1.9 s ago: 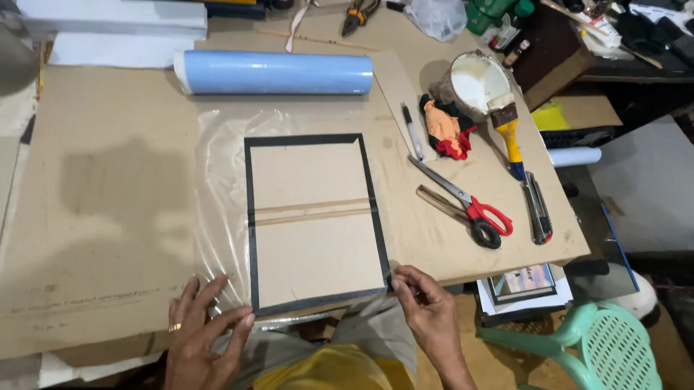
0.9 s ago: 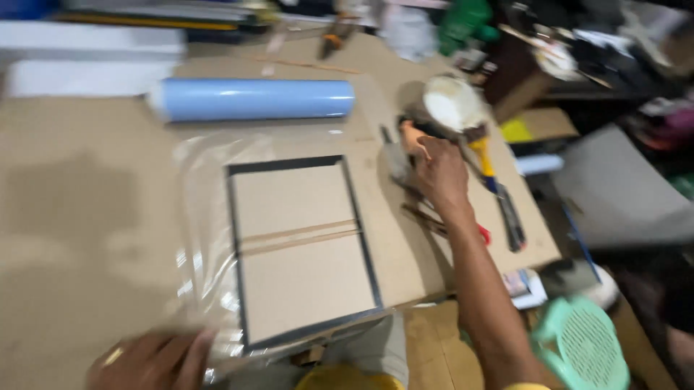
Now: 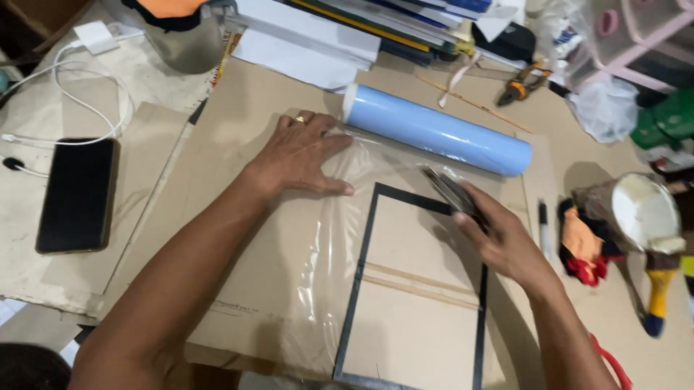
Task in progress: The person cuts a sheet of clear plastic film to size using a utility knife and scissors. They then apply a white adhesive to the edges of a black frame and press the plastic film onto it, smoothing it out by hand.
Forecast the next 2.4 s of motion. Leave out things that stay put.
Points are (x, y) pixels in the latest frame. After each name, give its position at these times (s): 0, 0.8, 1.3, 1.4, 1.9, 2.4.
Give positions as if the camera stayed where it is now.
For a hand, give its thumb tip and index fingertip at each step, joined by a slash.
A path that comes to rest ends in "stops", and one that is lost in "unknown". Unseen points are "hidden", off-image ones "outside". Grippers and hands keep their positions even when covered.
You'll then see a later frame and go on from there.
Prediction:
utility knife: (460, 203) (370, 146) (390, 152) (403, 154) (466, 171) (544, 195)
left hand: (352, 193)/(349, 146) (349, 193)/(347, 141) (344, 174)/(349, 140) stops
right hand: (459, 216)/(457, 183) (377, 164)/(377, 146) (392, 167)/(393, 154) (405, 170)/(405, 158) (465, 186)/(462, 172) (532, 213)/(533, 199)

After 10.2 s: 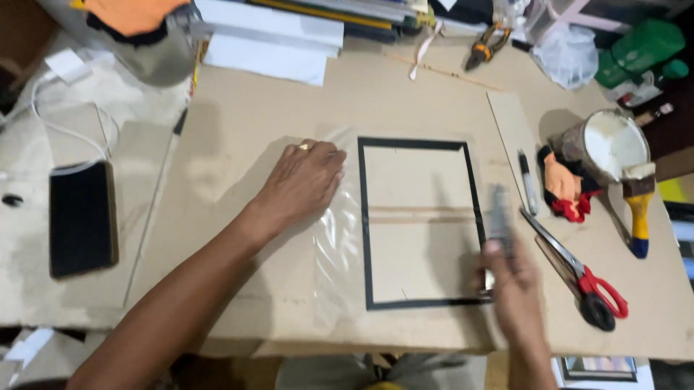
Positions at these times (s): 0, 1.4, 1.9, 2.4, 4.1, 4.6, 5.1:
clear plastic film sheet: (403, 220) (420, 230) stops
utility knife: (498, 233) (348, 157) (354, 235) (360, 342) outside (644, 277) (616, 244)
left hand: (337, 175)/(339, 164) (337, 152)/(340, 132) (338, 150)/(338, 127) (340, 150)/(336, 123) (279, 385)/outside unknown
right hand: (490, 244)/(489, 237) (342, 174)/(353, 153) (346, 265)/(364, 234) (351, 387)/(372, 340) outside (642, 296)/(670, 275) (628, 253)/(635, 238)

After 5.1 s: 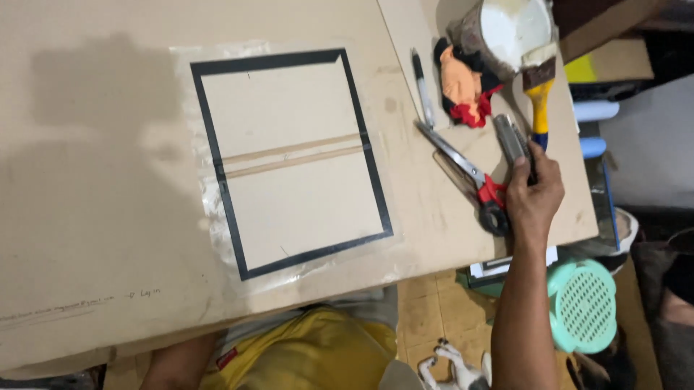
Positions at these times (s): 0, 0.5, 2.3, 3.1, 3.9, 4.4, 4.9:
black-edged cardboard frame: (291, 158) (291, 158) (273, 176) (274, 246) (279, 233) stops
clear plastic film sheet: (291, 160) (291, 160) (269, 182) (273, 256) (261, 262) (259, 259) (259, 256)
red and black scissors: (480, 181) (480, 181) (480, 181) (480, 181) (546, 223) outside outside
left hand: (259, 387)/(261, 372) outside (160, 110)/(166, 115) (144, 302)/(128, 277) (149, 378)/(173, 369) (164, 355)/(181, 352) (163, 357)/(183, 352)
right hand: (524, 158)/(530, 141) (398, 255)/(401, 246) (368, 298)/(358, 291) (402, 291)/(398, 298) (525, 226)/(533, 202) outside outside

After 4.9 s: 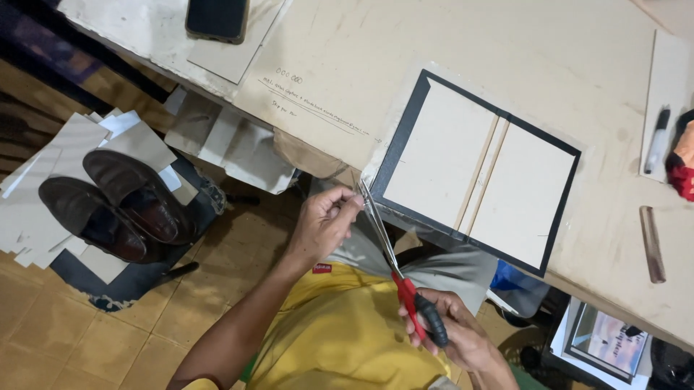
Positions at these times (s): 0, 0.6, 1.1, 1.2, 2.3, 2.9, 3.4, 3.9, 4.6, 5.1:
red and black scissors: (400, 282) (529, 351) (508, 370) (495, 365) (474, 327) (487, 377) (659, 328) (642, 224) stops
left hand: (358, 201)/(363, 210) (382, 238)/(396, 243) (499, 264)/(505, 274) (496, 264)/(502, 273) (523, 277)/(490, 300) (560, 298)/(526, 309) (447, 288)/(449, 294) (446, 286)/(460, 294) (470, 304)/(455, 276) (399, 158)/(382, 113)
right hand: (420, 317)/(401, 313) outside/(512, 351) outside/(461, 384) outside/(447, 380) (450, 348)/(430, 336) (458, 333)/(447, 341) (632, 357)/(642, 366) (617, 300)/(619, 290) (462, 295)/(451, 299) (509, 303)/(503, 304)

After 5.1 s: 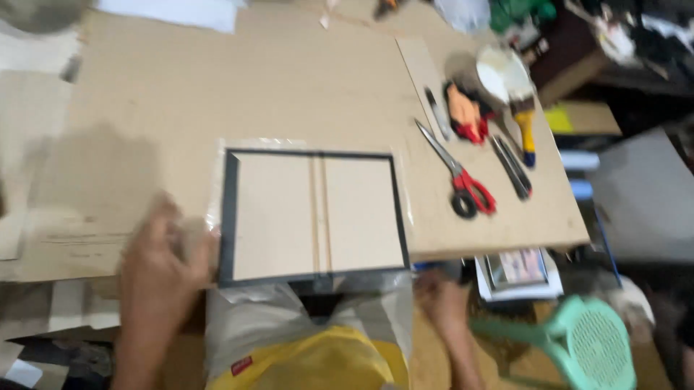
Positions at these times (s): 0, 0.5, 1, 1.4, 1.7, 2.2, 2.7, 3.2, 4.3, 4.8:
black-edged cardboard frame: (316, 217) (317, 216) (322, 197) (324, 192) (310, 212) (310, 212) (310, 212) (310, 212) (302, 204) (314, 200)
clear plastic film sheet: (316, 217) (317, 216) (322, 197) (324, 192) (310, 212) (310, 212) (310, 212) (310, 212) (302, 204) (312, 200)
yellow-handled paintbrush: (525, 126) (525, 126) (525, 126) (525, 126) (525, 126) (524, 120) (573, 69) (537, 62) (519, 254) (406, 304)
left hand: (220, 240)/(183, 209) (235, 215)/(200, 189) (222, 188)/(202, 168) (222, 178)/(207, 160) (220, 180)/(205, 153) (447, 88)/(445, 70) (476, 62)/(467, 76) (490, 50)/(482, 58) (368, 193)/(359, 153) (358, 230)/(341, 176)
right hand: (423, 285)/(420, 288) (405, 229)/(422, 207) (416, 208)/(426, 189) (417, 199)/(423, 183) (432, 192)/(438, 180) (536, 120)/(526, 124) (550, 73)/(559, 66) (519, 71)/(529, 70) (503, 261)/(509, 248) (429, 295)/(411, 296)

